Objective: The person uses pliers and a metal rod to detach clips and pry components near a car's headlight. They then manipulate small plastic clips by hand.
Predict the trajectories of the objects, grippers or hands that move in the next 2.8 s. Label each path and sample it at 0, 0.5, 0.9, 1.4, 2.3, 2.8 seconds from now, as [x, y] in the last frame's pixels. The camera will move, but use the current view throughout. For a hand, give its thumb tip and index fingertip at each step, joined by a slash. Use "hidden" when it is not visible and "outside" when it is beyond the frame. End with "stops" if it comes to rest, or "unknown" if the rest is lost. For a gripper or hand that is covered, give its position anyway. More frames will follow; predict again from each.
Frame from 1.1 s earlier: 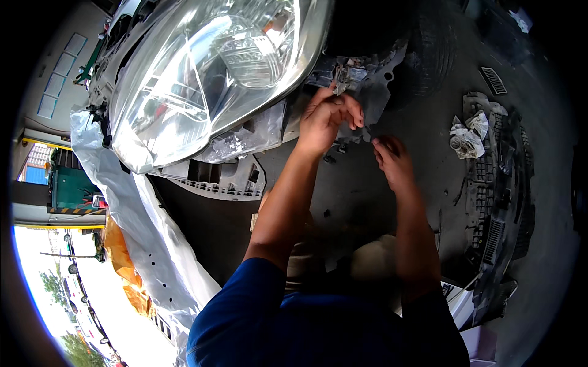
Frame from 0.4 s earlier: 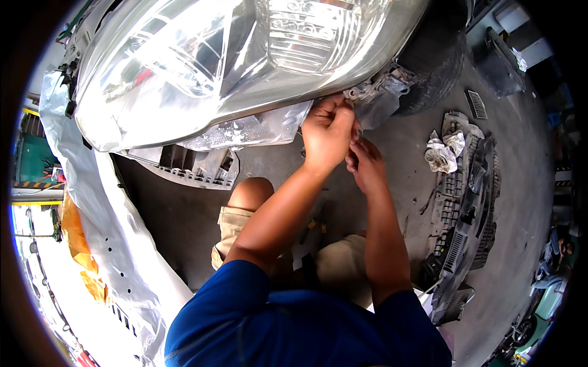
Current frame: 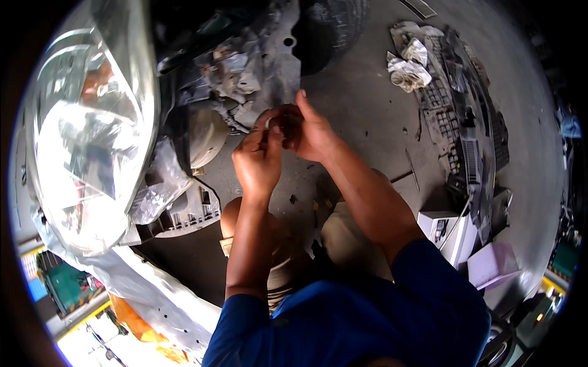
small dark plastic clips: [286, 128] [310, 120] [297, 129] [295, 131] [318, 146] [331, 155]
left hand: [276, 128]/[269, 111] [301, 144]/[292, 132] [293, 138]/[290, 130] [295, 137]/[292, 131] [316, 152]/[308, 137] [326, 156]/[327, 147]
right hand: [304, 90]/[276, 116] [327, 89]/[288, 110] [312, 102]/[283, 120] [296, 119]/[286, 126] [313, 168]/[316, 167] [331, 164]/[338, 163]

